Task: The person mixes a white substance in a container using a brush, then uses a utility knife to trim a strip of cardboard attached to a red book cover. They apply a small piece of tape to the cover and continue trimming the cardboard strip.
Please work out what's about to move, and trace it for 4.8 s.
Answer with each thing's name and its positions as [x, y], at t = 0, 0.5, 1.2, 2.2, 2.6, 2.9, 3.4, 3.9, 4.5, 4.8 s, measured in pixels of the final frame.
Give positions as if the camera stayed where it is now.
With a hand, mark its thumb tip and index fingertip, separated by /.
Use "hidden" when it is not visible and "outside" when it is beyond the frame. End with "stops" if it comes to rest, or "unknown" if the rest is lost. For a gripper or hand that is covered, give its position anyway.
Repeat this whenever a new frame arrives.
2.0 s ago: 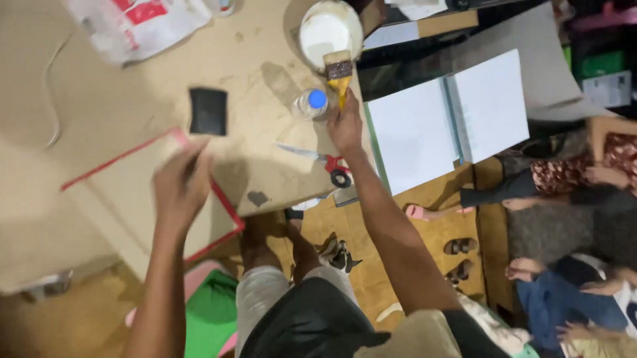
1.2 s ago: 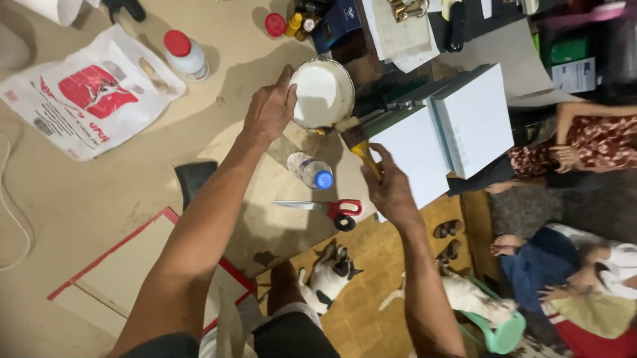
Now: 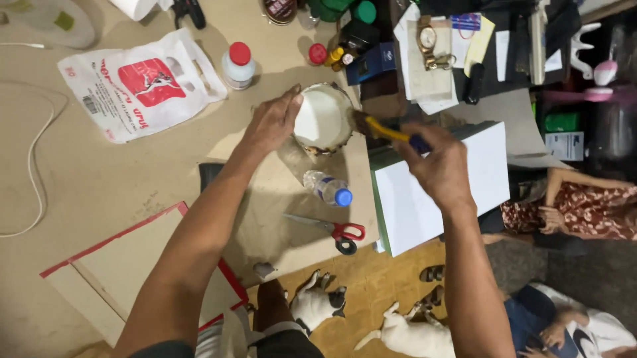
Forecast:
yellow-handled paintbrush: [386, 130] [327, 94] [323, 97] [333, 94] [333, 98] [330, 95] [332, 77] [341, 95] [336, 82] [333, 81]
left hand: [299, 95]/[299, 87] [293, 125]/[291, 98] [294, 124]/[290, 96] [294, 125]/[290, 96] [293, 124]/[290, 96] [293, 123]/[289, 95] [294, 121]/[292, 95] [294, 125]/[292, 98] [284, 134]/[275, 116] [240, 309]/[231, 315]
right hand: [396, 146]/[395, 129] [332, 94]/[331, 81] [328, 102]/[324, 88] [328, 103]/[327, 91] [329, 99]/[329, 87] [329, 96]/[325, 84] [327, 85]/[333, 74] [343, 100]/[342, 86] [337, 102]/[351, 79] [363, 182]/[362, 164]

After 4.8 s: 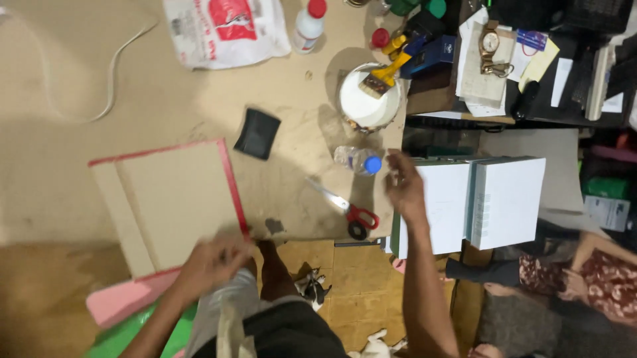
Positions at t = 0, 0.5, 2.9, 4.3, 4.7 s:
clear water bottle with blue cap: [358, 160] [375, 187] [325, 154] stops
left hand: [247, 246]/[237, 250] outside unknown
right hand: [393, 166]/[397, 146] [358, 185]/[382, 173] [159, 78]/[155, 73] [213, 161]/[215, 153] [212, 160]/[211, 152]

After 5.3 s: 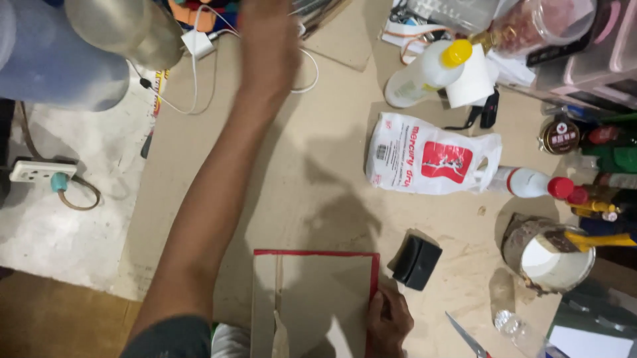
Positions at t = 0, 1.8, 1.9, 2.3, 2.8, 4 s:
red-edged book cover: [315, 308] hidden hidden hidden [306, 302] [305, 344]
dark utility knife: hidden hidden hidden hidden [378, 279] outside
left hand: [284, 16]/outside outside outside unknown

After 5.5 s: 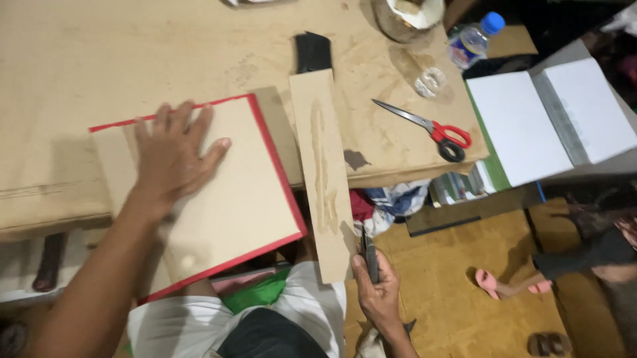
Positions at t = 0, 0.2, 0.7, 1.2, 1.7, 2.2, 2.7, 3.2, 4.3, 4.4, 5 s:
dark utility knife: [369, 256] [348, 244] [301, 225] [304, 223] [308, 222] [309, 220] [305, 146] [274, 111] [268, 115] [264, 113] [285, 160]
long cardboard strip: [323, 176] [300, 175] [257, 170] stops
left hand: [227, 144]/[209, 107] [213, 138]/[207, 116] [218, 134]/[224, 109] [224, 133]/[231, 109] [225, 133]/[231, 110] [251, 174]/[230, 108] [254, 169]/[232, 106] [249, 169]/[240, 117] stops
right hand: [356, 259]/[355, 250] [334, 247]/[332, 244] [301, 238]/[302, 212] [304, 235]/[302, 211] [302, 232]/[303, 212] [303, 225]/[303, 210] [300, 168]/[311, 128] [274, 118]/[278, 101] [272, 125]/[273, 107] [269, 123]/[270, 104] [292, 175]/[291, 157]

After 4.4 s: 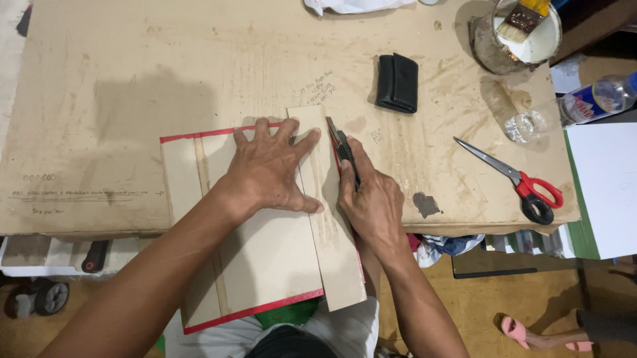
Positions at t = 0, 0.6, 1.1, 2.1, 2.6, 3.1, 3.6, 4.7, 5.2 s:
dark utility knife: [342, 149] [358, 205] [364, 236] [382, 256] [380, 263] [376, 267] [376, 269] [385, 275] [384, 278]
left hand: [312, 210]/[313, 140] [314, 210]/[313, 142] [320, 214]/[316, 138] [299, 145]/[262, 152] [292, 148]/[281, 123] [298, 153]/[285, 117] [299, 151]/[286, 122] [299, 150]/[296, 129] [299, 152]/[296, 129]
right hand: [348, 162]/[349, 138] [365, 227]/[363, 200] [370, 262]/[377, 226] [352, 273]/[372, 278] [350, 279]/[370, 289] [346, 280]/[363, 291] [346, 283]/[356, 285] [356, 289]/[363, 282] [353, 291]/[360, 284]

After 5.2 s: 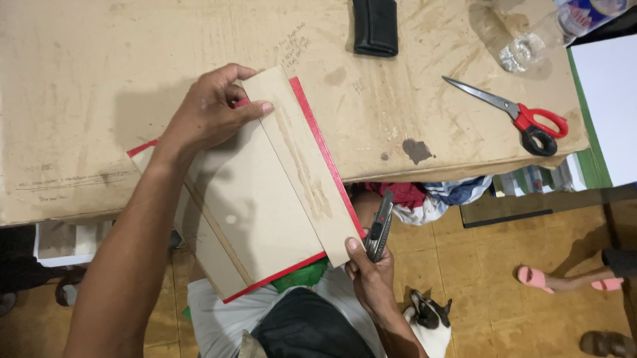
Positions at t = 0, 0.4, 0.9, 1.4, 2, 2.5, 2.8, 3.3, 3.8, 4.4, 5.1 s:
red-edged book cover: [249, 187] [254, 193] [253, 193] [251, 189] [251, 190] [257, 202] [257, 201] [255, 203] [255, 203] [255, 204] [247, 211]
dark utility knife: [379, 228] [380, 228] [379, 228] [379, 230] [381, 230] [385, 232] [403, 231] [319, 122] [309, 120] [347, 197] [448, 244]
long cardboard strip: [303, 166] [305, 172] [305, 171] [303, 168] [303, 168] [310, 178] [313, 178] [311, 178] [310, 178] [312, 177] [345, 170]
left hand: [271, 108]/[266, 86] [270, 105]/[264, 85] [269, 103]/[264, 84] [272, 106]/[267, 89] [272, 107]/[264, 87] [278, 115]/[269, 92] [295, 139]/[283, 123] [305, 175]/[285, 114] [303, 175]/[286, 116] [309, 176]/[284, 124] [275, 179]/[236, 83]
right hand: [350, 243]/[357, 236] [350, 241]/[358, 234] [350, 241]/[359, 234] [349, 244]/[360, 237] [350, 244]/[360, 237] [354, 243]/[365, 239] [380, 238]/[387, 243] [323, 138]/[324, 108] [316, 131]/[312, 105] [363, 222]/[354, 184] [402, 249]/[420, 247]

